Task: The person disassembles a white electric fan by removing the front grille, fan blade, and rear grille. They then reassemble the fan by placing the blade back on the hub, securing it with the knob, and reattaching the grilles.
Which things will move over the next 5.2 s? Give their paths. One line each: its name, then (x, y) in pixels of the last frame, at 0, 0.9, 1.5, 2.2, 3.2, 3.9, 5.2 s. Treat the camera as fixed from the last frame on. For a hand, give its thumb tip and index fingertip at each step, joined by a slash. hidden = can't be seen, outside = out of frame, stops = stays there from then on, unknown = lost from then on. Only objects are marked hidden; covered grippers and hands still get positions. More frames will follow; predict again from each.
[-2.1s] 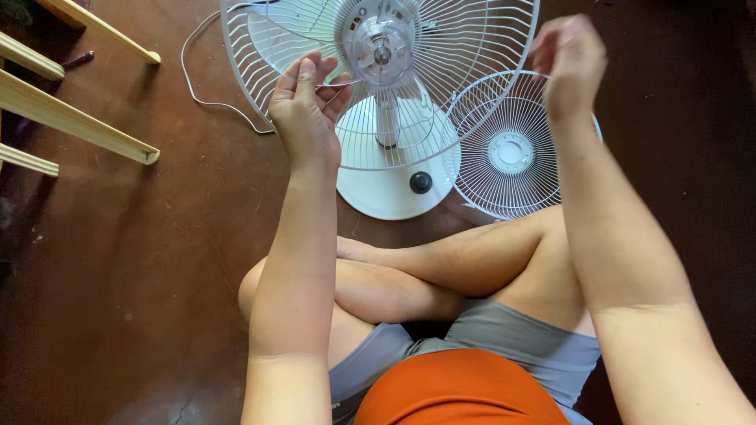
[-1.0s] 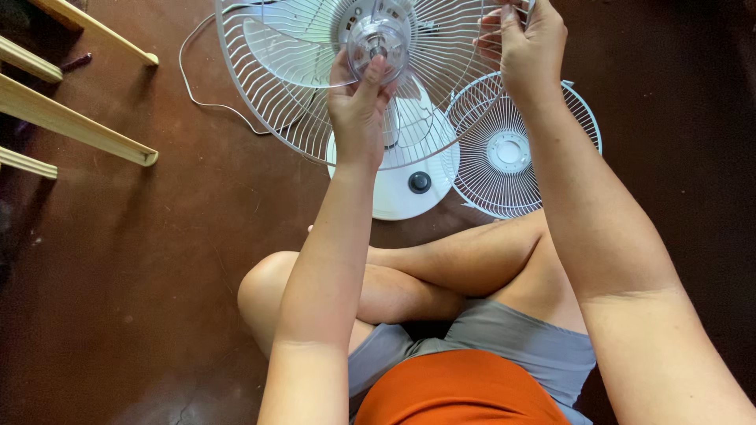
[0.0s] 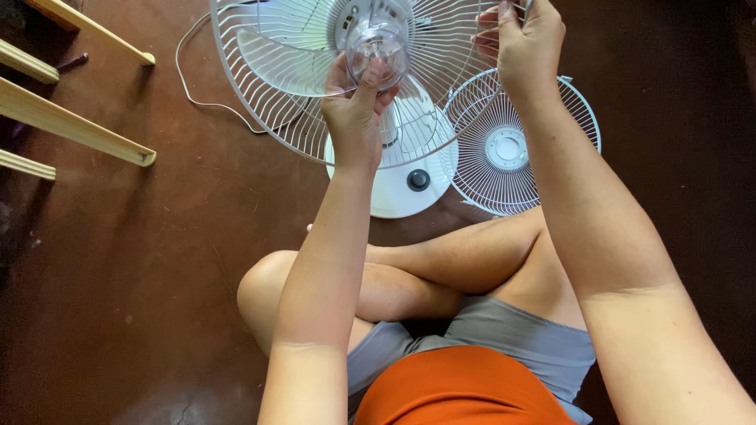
clear plastic three-blade fan propeller: (376, 56) (135, 139) (225, 149) (296, 182) (302, 193) stops
left hand: (375, 66)/(367, 50) (132, 151)/(131, 135) (218, 148)/(234, 146) (295, 184)/(298, 183) (296, 186)/(303, 185) (239, 149)/(247, 137) (311, 135)/(297, 110)
right hand: (507, 3)/(495, 6) outside/(489, 5) outside/(496, 2) (509, 1)/(496, 6) (506, 3)/(494, 4) (507, 3)/(497, 3) (362, 68)/(375, 17)

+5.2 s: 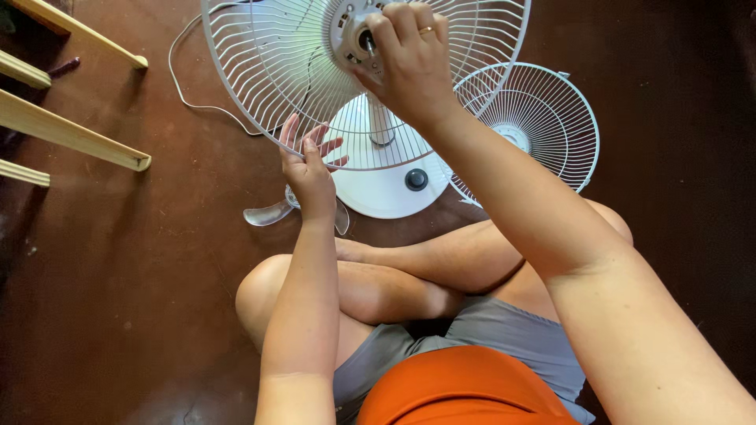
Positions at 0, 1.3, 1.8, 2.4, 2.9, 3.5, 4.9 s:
right hand: (357, 70)/(370, 20) (390, 51)/(367, 18) (361, 58)/(376, 21) (373, 57)/(368, 12) (383, 50)/(355, 31) (386, 53)/(369, 24) (369, 63)/(383, 12)

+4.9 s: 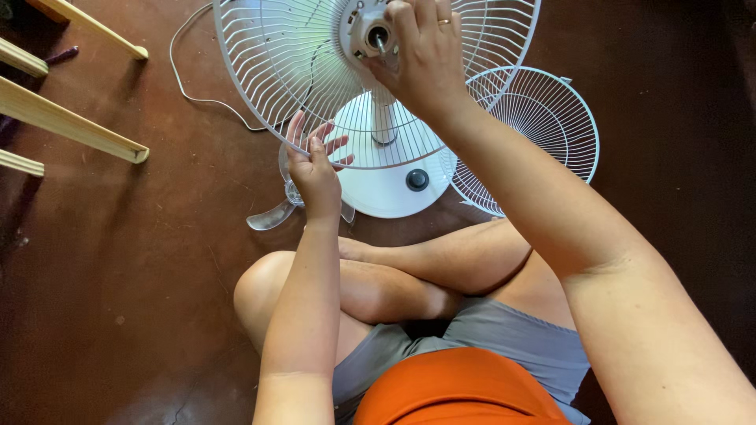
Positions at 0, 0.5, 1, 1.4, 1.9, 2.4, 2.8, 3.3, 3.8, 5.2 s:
right hand: (374, 64)/(390, 15) (393, 42)/(368, 21) (384, 54)/(379, 22) (381, 61)/(390, 11) (369, 57)/(385, 16) (384, 63)/(387, 4) (369, 52)/(379, 14) (366, 62)/(384, 4) (392, 38)/(366, 20) (379, 53)/(379, 19)

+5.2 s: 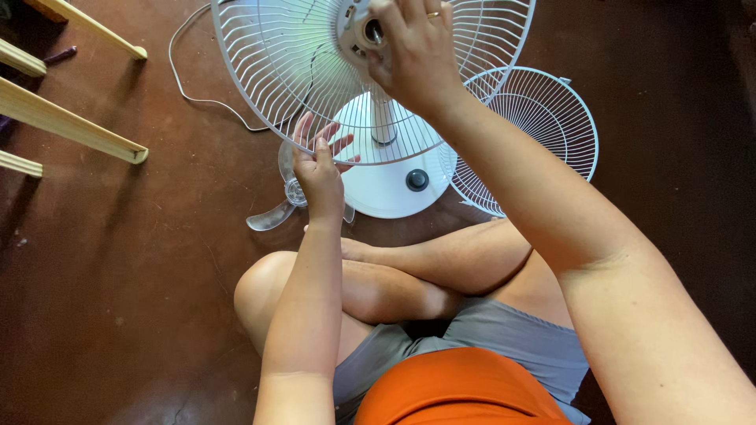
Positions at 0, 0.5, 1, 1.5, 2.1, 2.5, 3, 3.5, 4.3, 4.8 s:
right hand: (379, 53)/(379, 19) (369, 59)/outside (393, 41)/(369, 18) (382, 45)/(378, 12) (368, 55)/(385, 7) (389, 44)/(364, 25) (363, 56)/outside (387, 40)/(360, 23) (390, 39)/(361, 23) (372, 53)/(387, 4)

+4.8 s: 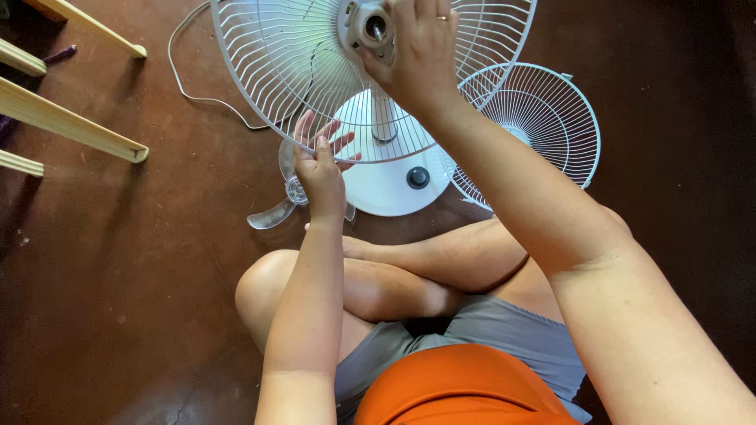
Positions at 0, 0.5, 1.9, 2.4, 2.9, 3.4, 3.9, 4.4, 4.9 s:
right hand: (372, 53)/(387, 4) (391, 48)/(375, 5) (389, 49)/(374, 14) (363, 53)/(391, 1) (388, 44)/(358, 22) (369, 54)/(387, 11) (388, 49)/(369, 7) (375, 57)/(375, 15) (377, 60)/(373, 5)

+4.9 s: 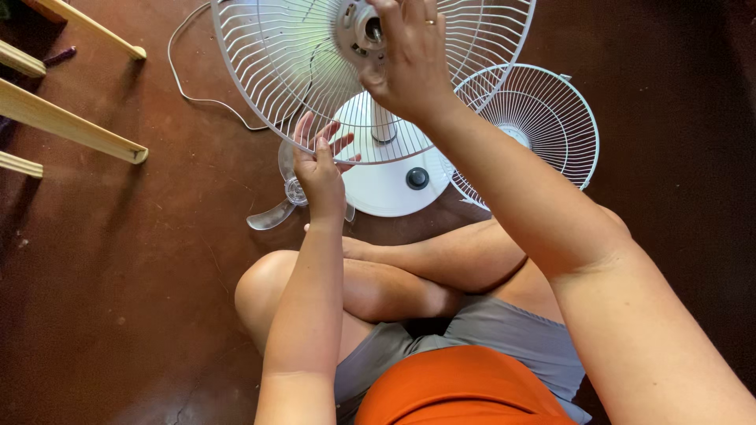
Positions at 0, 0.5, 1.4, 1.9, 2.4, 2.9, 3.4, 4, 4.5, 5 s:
white plastic grille lock nut: (376, 29) (376, 30) (376, 31) (375, 29) (374, 29) (375, 30) (375, 31) (379, 41) (372, 248) (383, 178)
right hand: (377, 59)/(371, 4) (379, 51)/(366, 18) (372, 57)/(367, 15) (358, 52)/outside (374, 46)/(374, 6) (386, 45)/(361, 29) (379, 53)/(378, 14) (379, 61)/(383, 23) (385, 263)/(365, 248) (387, 189)/(379, 168)

